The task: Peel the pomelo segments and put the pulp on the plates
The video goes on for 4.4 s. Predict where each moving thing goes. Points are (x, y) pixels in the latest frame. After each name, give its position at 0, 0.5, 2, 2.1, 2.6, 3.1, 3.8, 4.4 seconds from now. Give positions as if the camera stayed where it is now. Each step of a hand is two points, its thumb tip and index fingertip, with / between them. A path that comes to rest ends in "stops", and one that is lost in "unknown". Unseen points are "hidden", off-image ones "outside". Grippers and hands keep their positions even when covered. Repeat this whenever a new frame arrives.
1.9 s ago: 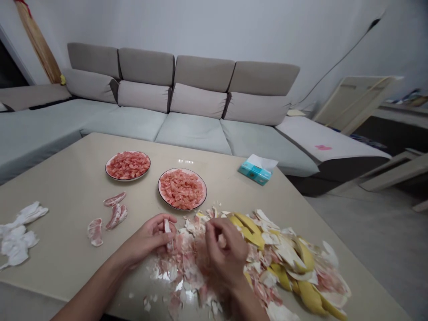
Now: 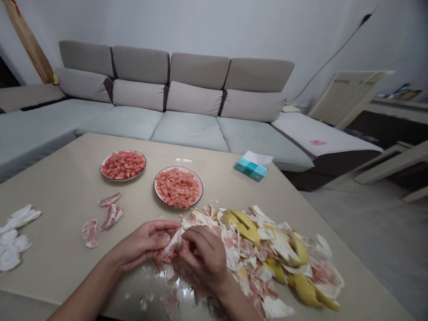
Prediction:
pink pomelo segment: (173, 243) (168, 236) (167, 230) (169, 231) (172, 236) (167, 223) (172, 228) (173, 229)
left hand: (173, 238)/(180, 225) (167, 233)/(175, 220) (168, 232)/(173, 213) (170, 233)/(175, 215) (172, 237)/(177, 220) (168, 228)/(170, 209) (176, 230)/(174, 214) (176, 232)/(178, 218)
right hand: (187, 239)/(181, 240) (186, 239)/(176, 237) (184, 236)/(178, 239) (178, 236)/(173, 232) (188, 234)/(184, 241) (182, 234)/(177, 235) (183, 231)/(178, 235) (182, 231)/(175, 230)

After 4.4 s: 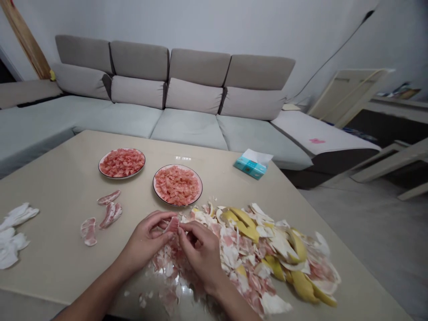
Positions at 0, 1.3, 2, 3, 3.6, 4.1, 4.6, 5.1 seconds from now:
pink pomelo segment: (172, 226) (165, 220) (161, 225) (173, 224) (176, 225) (179, 227) (175, 233) (168, 227)
left hand: (175, 230)/(177, 216) (161, 215)/(153, 216) (161, 214)/(167, 215) (162, 234)/(172, 226) (171, 239)/(176, 232) (179, 233)/(175, 230) (176, 229)/(177, 224) (169, 223)/(171, 222)
right hand: (181, 229)/(174, 227) (171, 239)/(173, 251) (173, 230)/(167, 221) (173, 233)/(172, 235) (179, 231)/(181, 237) (180, 235)/(185, 242) (178, 237)/(182, 242) (185, 241)/(188, 243)

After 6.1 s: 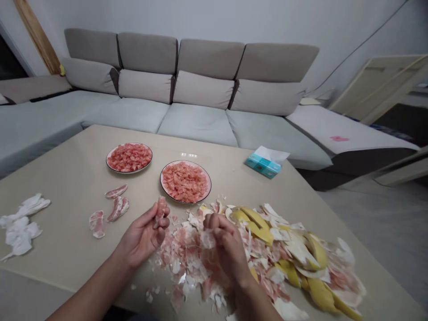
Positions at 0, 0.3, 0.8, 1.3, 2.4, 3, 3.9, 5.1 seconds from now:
pink pomelo segment: (162, 211) (169, 221) (167, 231) (170, 231) (172, 236) (172, 237) (171, 237) (173, 244)
left hand: (157, 205)/(161, 204) (173, 220)/(172, 219) (183, 234)/(181, 232) (182, 237)/(180, 234) (179, 227)/(178, 228) (181, 227)/(176, 235) (179, 226)/(174, 234) (182, 234)/(177, 240)
right hand: (209, 228)/(217, 239) (179, 247)/(187, 250) (183, 235)/(183, 234) (189, 230)/(185, 237) (188, 227)/(182, 226) (190, 241)/(178, 233) (189, 238)/(180, 234) (188, 239)/(184, 241)

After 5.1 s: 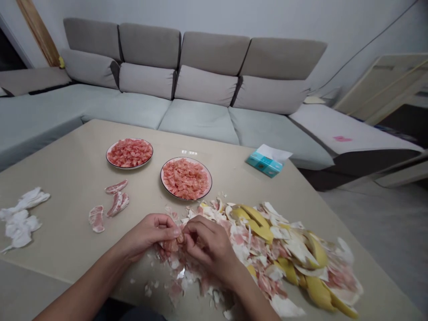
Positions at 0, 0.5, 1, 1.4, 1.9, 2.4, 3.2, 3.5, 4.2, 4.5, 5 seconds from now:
pink pomelo segment: (173, 240) (169, 237) (171, 236) (168, 230) (178, 177) (184, 219) (169, 223) (173, 226) stops
left hand: (182, 231)/(177, 237) (182, 230)/(176, 235) (182, 227)/(178, 231) (176, 218)/(171, 224) (195, 174)/(191, 174) (189, 216)/(186, 204) (179, 226)/(177, 219) (177, 222)/(176, 219) (180, 224)/(176, 222) (180, 225)/(175, 224) (180, 228)/(174, 228)
right hand: (188, 235)/(184, 238) (197, 221)/(199, 235) (187, 229)/(182, 230) (204, 216)/(204, 230) (208, 209)/(202, 205) (189, 222)/(189, 210) (184, 230)/(181, 229) (188, 227)/(183, 226) (184, 228)/(181, 223) (185, 228)/(181, 225) (187, 230)/(183, 232)

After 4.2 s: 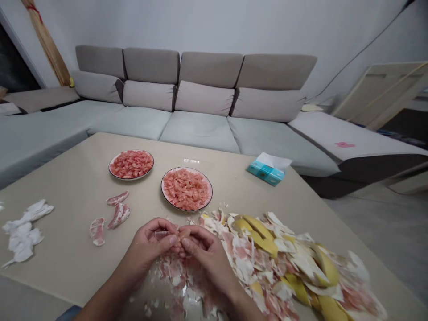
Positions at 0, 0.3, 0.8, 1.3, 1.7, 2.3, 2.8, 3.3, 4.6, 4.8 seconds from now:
pink pomelo segment: (174, 239) (173, 239) (173, 240) (163, 240) (162, 240) (164, 240) (162, 240) (155, 237) (166, 242) (167, 241)
left hand: (179, 237)/(175, 234) (178, 237)/(174, 237) (178, 241)/(172, 241) (179, 243)/(174, 244) (178, 239)/(176, 237) (175, 239)/(179, 238) (175, 236)/(175, 239) (171, 229)/(168, 239) (176, 242)/(178, 239) (176, 243)/(179, 239)
right hand: (183, 241)/(180, 235) (184, 241)/(180, 237) (185, 242)/(182, 245) (199, 228)/(194, 224) (183, 241)/(184, 233) (187, 244)/(182, 237) (186, 246)/(181, 238) (185, 245)/(182, 236) (181, 241)/(177, 239) (180, 242)/(178, 240)

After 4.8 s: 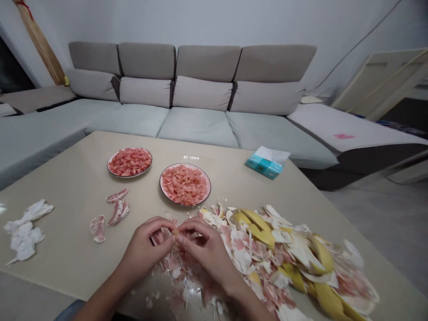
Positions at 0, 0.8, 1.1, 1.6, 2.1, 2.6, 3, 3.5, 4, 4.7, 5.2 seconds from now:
pink pomelo segment: (165, 235) (163, 235) (160, 202) (169, 184) (167, 237) (154, 225) (167, 231) stops
left hand: (174, 237)/(177, 233) (178, 233)/(176, 231) (175, 199)/(174, 198) (181, 176)/(181, 179) (173, 228)/(173, 223) (160, 225)/(162, 219) (174, 236)/(172, 229) (174, 238)/(173, 231) (171, 233)/(172, 221) (173, 234)/(177, 225) (172, 233)/(172, 227)
right hand: (178, 236)/(177, 234) (194, 220)/(194, 235) (209, 210)/(206, 220) (210, 211)/(205, 215) (195, 181)/(193, 183) (175, 218)/(175, 213) (174, 238)/(175, 233) (177, 238)/(177, 237) (180, 234)/(175, 232) (179, 231)/(173, 232) (179, 227)/(173, 228)

